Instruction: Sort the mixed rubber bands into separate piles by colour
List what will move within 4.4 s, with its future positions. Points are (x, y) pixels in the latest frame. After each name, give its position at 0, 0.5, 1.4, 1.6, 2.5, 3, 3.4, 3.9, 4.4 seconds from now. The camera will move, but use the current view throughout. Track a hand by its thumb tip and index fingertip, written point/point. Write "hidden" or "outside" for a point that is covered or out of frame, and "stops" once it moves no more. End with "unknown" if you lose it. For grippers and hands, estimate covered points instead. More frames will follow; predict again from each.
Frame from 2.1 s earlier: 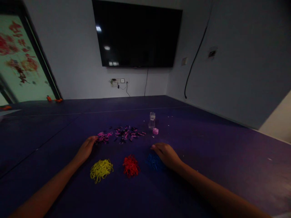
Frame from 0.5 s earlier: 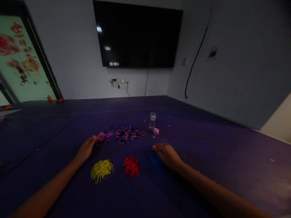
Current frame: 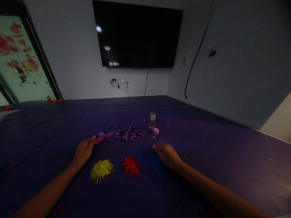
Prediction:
left hand: (96, 137)/(99, 144) (91, 138)/(97, 140) (98, 139)/(101, 144) (99, 139)/(102, 141) (101, 141)/(103, 143) (105, 146)/(110, 140) (97, 140)/(99, 139) (97, 139)/(100, 136) (99, 141)/(103, 136)

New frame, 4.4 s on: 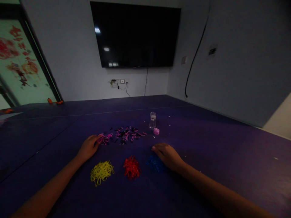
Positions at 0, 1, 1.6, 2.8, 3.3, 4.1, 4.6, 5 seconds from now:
small bunch of pink rubber bands: (98, 142) (90, 152) (81, 170) (76, 175) stops
left hand: (99, 142)/(103, 137) (92, 148)/(95, 147) (87, 160)/(82, 169) (81, 148)/(76, 167) (79, 146)/(76, 160) (95, 134)/(95, 137) (102, 136)/(104, 137) (102, 137)/(106, 139)

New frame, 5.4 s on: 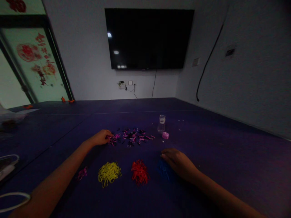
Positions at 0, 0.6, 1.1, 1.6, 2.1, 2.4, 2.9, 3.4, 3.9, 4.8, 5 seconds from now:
pink rubber band: (109, 138) (110, 134) (85, 168) hidden hidden hidden hidden hidden hidden hidden hidden
left hand: (108, 139)/(114, 139) (109, 136)/(111, 137) (85, 170)/(87, 173) (88, 154)/(91, 154) (108, 144)/(114, 142) (107, 143)/(114, 143) (107, 141)/(112, 141) (103, 145)/(109, 145) (105, 144)/(110, 145) (97, 153)/(101, 153) (108, 142)/(112, 140)

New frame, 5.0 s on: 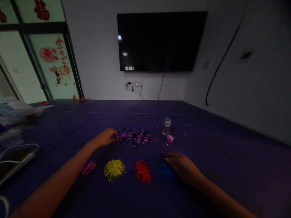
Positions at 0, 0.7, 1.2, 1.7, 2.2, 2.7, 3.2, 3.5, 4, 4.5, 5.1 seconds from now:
pink rubber band: hidden (117, 139) (112, 136) (92, 160) hidden hidden hidden hidden hidden hidden hidden
left hand: (114, 140)/(118, 138) (115, 139)/(119, 139) (111, 139)/(114, 139) (87, 160)/(91, 165) (111, 137)/(116, 139) (117, 139)/(119, 141) (111, 136)/(115, 139) (115, 139)/(116, 141) stops

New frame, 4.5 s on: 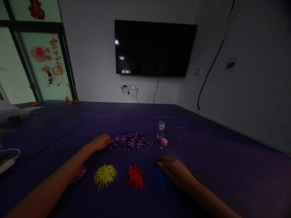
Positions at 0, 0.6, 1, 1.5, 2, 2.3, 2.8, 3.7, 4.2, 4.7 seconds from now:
small bunch of pink rubber bands: hidden hidden hidden hidden (107, 144) (107, 142) (111, 145) (111, 145) (109, 147) (88, 159)
left hand: (108, 142)/(108, 145) (108, 143)/(108, 146) (105, 139)/(106, 142) (108, 142)/(108, 144) (103, 146)/(105, 148) (103, 143)/(105, 145) (108, 147)/(110, 149) (106, 146)/(109, 149) (105, 148)/(106, 151) (82, 161)/(84, 164)

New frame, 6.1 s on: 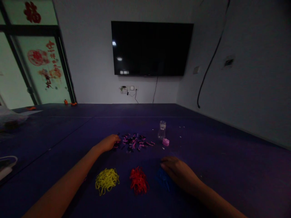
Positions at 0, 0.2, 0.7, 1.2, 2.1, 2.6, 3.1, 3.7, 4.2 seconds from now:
pink rubber band: hidden (116, 144) (112, 136) (84, 172) hidden hidden hidden hidden hidden
pink rubber band: hidden hidden hidden hidden hidden hidden (116, 146) (118, 144) (111, 140)
left hand: (115, 143)/(121, 145) (115, 143)/(118, 147) (112, 137)/(114, 139) (80, 172)/(86, 174) (112, 147)/(114, 148) unknown

